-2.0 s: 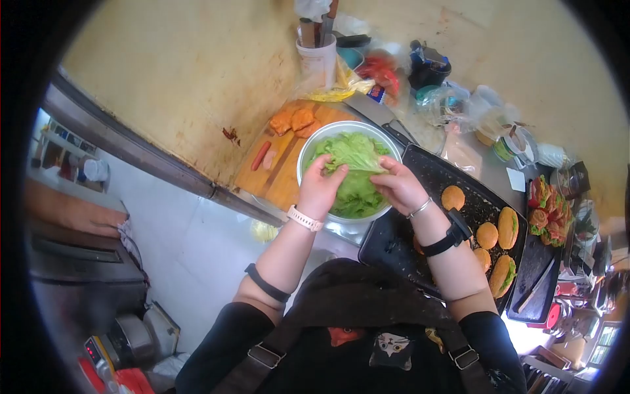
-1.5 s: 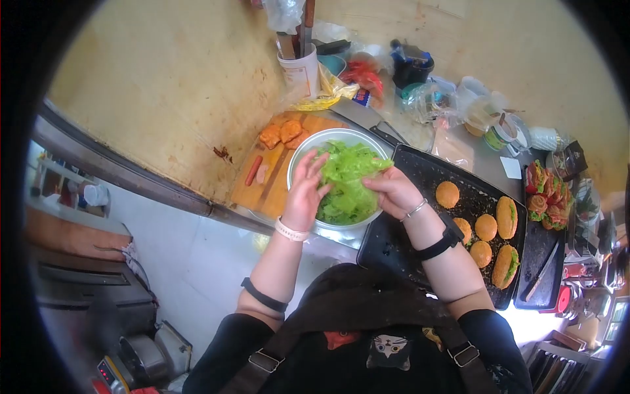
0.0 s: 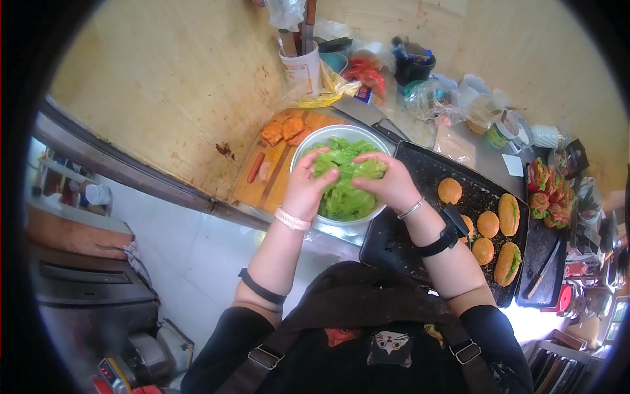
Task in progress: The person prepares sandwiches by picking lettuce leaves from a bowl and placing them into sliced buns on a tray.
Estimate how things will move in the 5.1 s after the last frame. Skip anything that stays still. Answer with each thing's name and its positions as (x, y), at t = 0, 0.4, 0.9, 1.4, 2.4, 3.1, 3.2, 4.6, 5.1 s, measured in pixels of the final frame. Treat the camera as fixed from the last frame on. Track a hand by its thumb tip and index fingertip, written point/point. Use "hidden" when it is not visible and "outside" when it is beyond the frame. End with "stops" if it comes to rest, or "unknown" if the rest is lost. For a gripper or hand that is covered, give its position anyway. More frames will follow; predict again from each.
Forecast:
round burger bun: (449, 190) (449, 190) (449, 190) (451, 191) (452, 215) (445, 216) (445, 217) (438, 193) (438, 193)
piece of lettuce leaf: (325, 165) (340, 168) (452, 230) (478, 286) (462, 214) (454, 217) (455, 216) hidden hidden
left hand: (332, 169)/(325, 149) (353, 164)/(346, 146) (474, 238)/(479, 218) (453, 205)/(462, 173) (468, 239)/(474, 207) (465, 241)/(466, 208) (466, 240)/(469, 208) (329, 241)/(327, 232) (342, 188)/(332, 156)
right hand: (356, 180)/(357, 160) (353, 186)/(358, 164) (482, 244)/(476, 234) (494, 284)/(501, 281) (484, 230)/(485, 221) (475, 226)/(483, 220) (475, 226)/(484, 219) (366, 183)/(361, 171) (376, 169)/(376, 163)

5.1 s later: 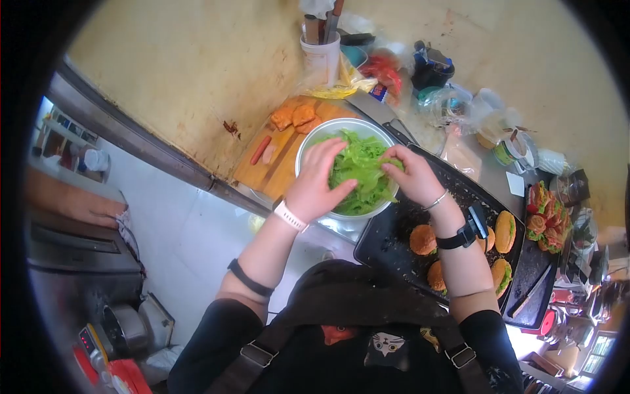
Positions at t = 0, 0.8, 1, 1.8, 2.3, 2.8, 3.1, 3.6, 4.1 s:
round burger bun: (487, 238) (487, 238) (487, 238) (487, 238) (494, 236) (499, 267) (492, 261) (490, 260) (487, 245)
piece of lettuce leaf: (369, 172) (317, 153) (345, 164) (467, 340) (476, 331) (498, 267) (491, 260) (494, 252) (491, 241)
left hand: (350, 182)/(344, 147) (313, 137)/(321, 141) (339, 149)/(351, 148) (485, 252)/(487, 234) (495, 248)/(503, 223) (500, 289)/(515, 262) (495, 280)/(510, 258) (496, 279)/(507, 256) (496, 256)/(502, 237)
right hand: (385, 167)/(387, 161) (381, 171)/(393, 154) (365, 184)/(376, 161) (481, 341)/(489, 341) (491, 336)/(493, 336) (522, 286)/(528, 277) (515, 275)/(522, 269) (514, 266)/(520, 267) (508, 262)/(509, 248)

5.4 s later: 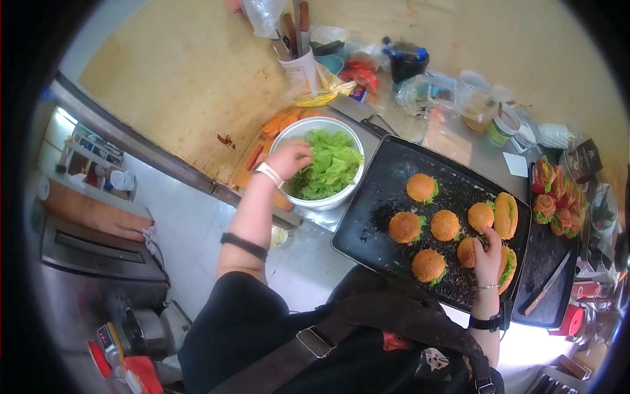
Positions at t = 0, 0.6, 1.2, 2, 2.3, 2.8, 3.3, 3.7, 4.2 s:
piece of lettuce leaf: hidden hidden (286, 128) (290, 145) (291, 149) (256, 124) (346, 161) (359, 178) (379, 173)
left hand: (307, 162)/(309, 156) (321, 173)/(310, 151) (287, 137)/(290, 129) (292, 146)/(301, 139) (298, 143)/(305, 141) (265, 123)/(271, 121) (327, 162)/(335, 150) (350, 171)/(352, 170) (357, 167)/(361, 166)
right hand: (475, 242)/(483, 230) (458, 248)/(465, 237) (428, 231)/(433, 216) (298, 161)/(304, 165) (302, 153)/(308, 159) (303, 147)/(310, 145) (346, 164)/(345, 155) (359, 180)/(362, 173) (367, 183)/(374, 166)

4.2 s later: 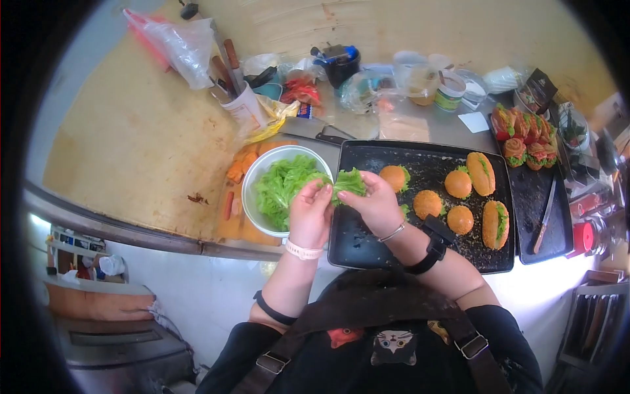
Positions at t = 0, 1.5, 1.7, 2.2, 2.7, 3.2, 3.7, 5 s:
round burger bun: (460, 220) (460, 220) (460, 220) (469, 228) (461, 230) (455, 225) (460, 221) (463, 228)
piece of lettuce leaf: (348, 183) (494, 256) (502, 265) (499, 251) (485, 233) (474, 230) (477, 219) (478, 232)
left hand: (326, 186)/(330, 183) (454, 224)/(452, 194) (470, 234)/(468, 205) (472, 246)/(480, 216) (465, 247)/(477, 221) (461, 240)/(465, 214) (470, 238)/(469, 208) (364, 273)/(373, 254)
right hand: (340, 196)/(342, 178) (491, 257)/(494, 254) (498, 268)/(503, 268) (503, 256)/(510, 248) (487, 243)/(498, 228) (482, 238)/(487, 231) (478, 225)/(482, 219) (459, 294)/(468, 274)

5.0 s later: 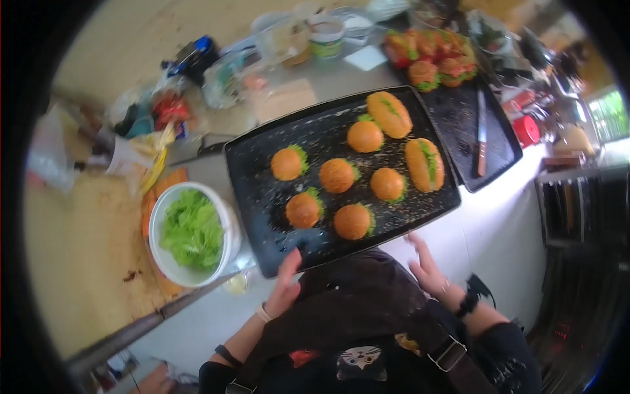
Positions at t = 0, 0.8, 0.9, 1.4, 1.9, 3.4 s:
white bowl of lettuce: (192, 233) (184, 232) (180, 218) (365, 44) (360, 43) (255, 93)
left hand: (300, 279)/(299, 256) (189, 283)/(180, 273) (184, 280)/(172, 264) (321, 150)/(301, 130) (317, 325)/(313, 316) (201, 300)/(195, 290)
right hand: (408, 264)/(410, 236) (350, 252)/(345, 235) (323, 239)/(322, 207) (410, 81)/(400, 77) (379, 50)/(374, 55) (302, 310)/(305, 311)

